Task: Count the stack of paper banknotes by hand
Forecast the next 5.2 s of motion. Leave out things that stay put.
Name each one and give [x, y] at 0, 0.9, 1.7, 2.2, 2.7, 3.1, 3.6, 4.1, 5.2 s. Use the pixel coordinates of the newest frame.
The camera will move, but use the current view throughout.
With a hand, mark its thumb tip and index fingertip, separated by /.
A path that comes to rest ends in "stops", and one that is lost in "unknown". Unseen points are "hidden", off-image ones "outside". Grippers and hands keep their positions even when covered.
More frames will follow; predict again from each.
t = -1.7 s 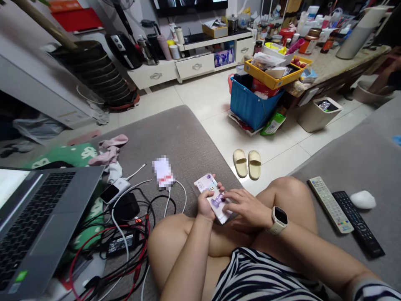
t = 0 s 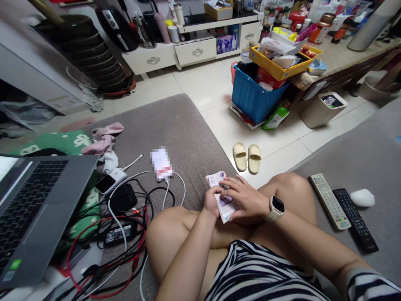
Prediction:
stack of purple banknotes: [222, 197] [226, 200] [244, 253] [245, 251] [244, 249] [243, 248] [226, 178] [227, 172] [225, 170]
left hand: [223, 189]/[229, 177] [229, 194]/[230, 187] [246, 250]/[248, 239] [248, 253]/[256, 242] [248, 251]/[254, 242] [247, 250]/[253, 240] [229, 182]/[236, 171] [223, 172]/[221, 166] [225, 172]/[228, 173]
right hand: [230, 222]/[220, 196] [229, 191]/[224, 182] [241, 235]/[235, 225] [242, 226]/[242, 226] [240, 221]/[240, 221] [240, 220]/[239, 220] [228, 166]/[232, 166] [228, 163]/[227, 163] [229, 161]/[227, 166]

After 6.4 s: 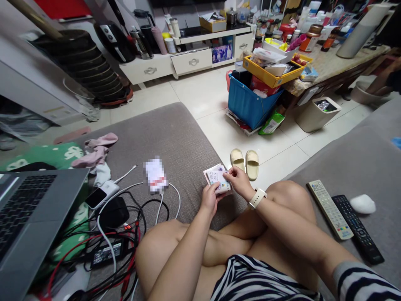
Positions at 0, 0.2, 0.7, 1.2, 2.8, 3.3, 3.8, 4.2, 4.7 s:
stack of purple banknotes: [217, 179] [216, 179] [213, 178] [213, 177] [208, 182] [210, 183] [211, 182] [214, 183] [214, 183]
left hand: [219, 182]/[220, 180] [213, 179]/[217, 177] [208, 178]/[213, 176] [216, 180]/[216, 177] [205, 179]/[209, 172] [207, 179]/[211, 176] [209, 179]/[213, 176] [214, 178]/[216, 175] [213, 178]/[214, 177]

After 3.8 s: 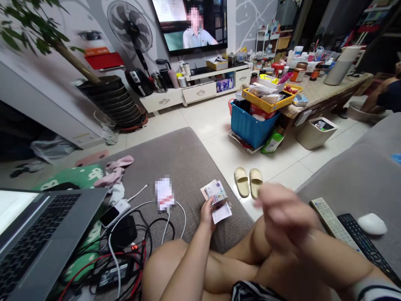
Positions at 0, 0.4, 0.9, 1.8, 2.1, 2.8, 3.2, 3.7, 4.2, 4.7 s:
stack of purple banknotes: [216, 200] [219, 200] [219, 201] [224, 204] [222, 203] stops
left hand: [214, 197]/[218, 194] [219, 196]/[221, 193] [218, 196]/[219, 195] [222, 197]/[224, 195] [218, 195]/[222, 194] [219, 197]/[219, 194] [222, 198]/[222, 193] [214, 196]/[218, 192] [214, 196]/[218, 193] [217, 197]/[219, 194]
right hand: [251, 206]/[248, 194] [228, 184]/[231, 188] [221, 198]/[220, 194] [226, 191]/[231, 192] [226, 189]/[230, 192] [226, 187]/[230, 193] [226, 190]/[230, 193] [224, 191]/[228, 195] stops

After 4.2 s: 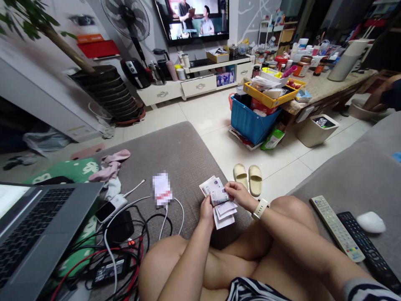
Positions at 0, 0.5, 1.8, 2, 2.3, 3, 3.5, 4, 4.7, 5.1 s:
left hand: [213, 193]/[217, 189] [216, 193]/[218, 190] [214, 192]/[218, 189] [214, 192]/[218, 189] [215, 193]/[218, 189] [220, 196]/[219, 189] [214, 192]/[217, 189] [216, 192]/[218, 189] [219, 193]/[220, 191] [222, 196]/[222, 190]
right hand: [224, 188]/[227, 192] [224, 186]/[227, 194] [225, 187]/[228, 192] [224, 187]/[228, 193] [225, 187]/[227, 193] [225, 187]/[230, 191] [224, 188]/[229, 191] [225, 186]/[228, 193] [219, 201]/[217, 187] [225, 189]/[231, 188]

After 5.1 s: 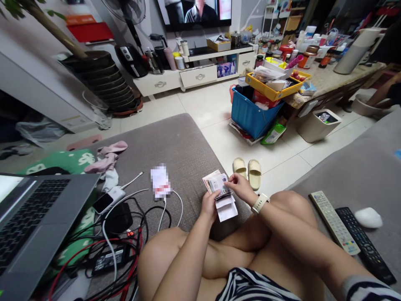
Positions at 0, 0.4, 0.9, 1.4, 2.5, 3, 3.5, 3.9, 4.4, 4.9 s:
stack of purple banknotes: [221, 195] [221, 195] [219, 195] [220, 196] [223, 265] outside hidden hidden outside outside
right hand: [225, 183]/[230, 182] [225, 183]/[230, 183] [223, 185]/[227, 183] [223, 183]/[228, 185] [237, 252]/[238, 251] unknown

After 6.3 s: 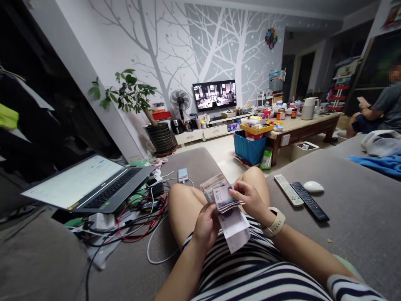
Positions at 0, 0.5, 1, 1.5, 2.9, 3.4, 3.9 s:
stack of purple banknotes: [227, 212] [222, 214] [226, 216] [223, 214] [197, 202] [204, 204] [210, 207]
left hand: [220, 202]/[224, 197] [215, 197]/[221, 195] [222, 202]/[223, 195] [213, 198]/[219, 193] [190, 194]/[194, 190] unknown

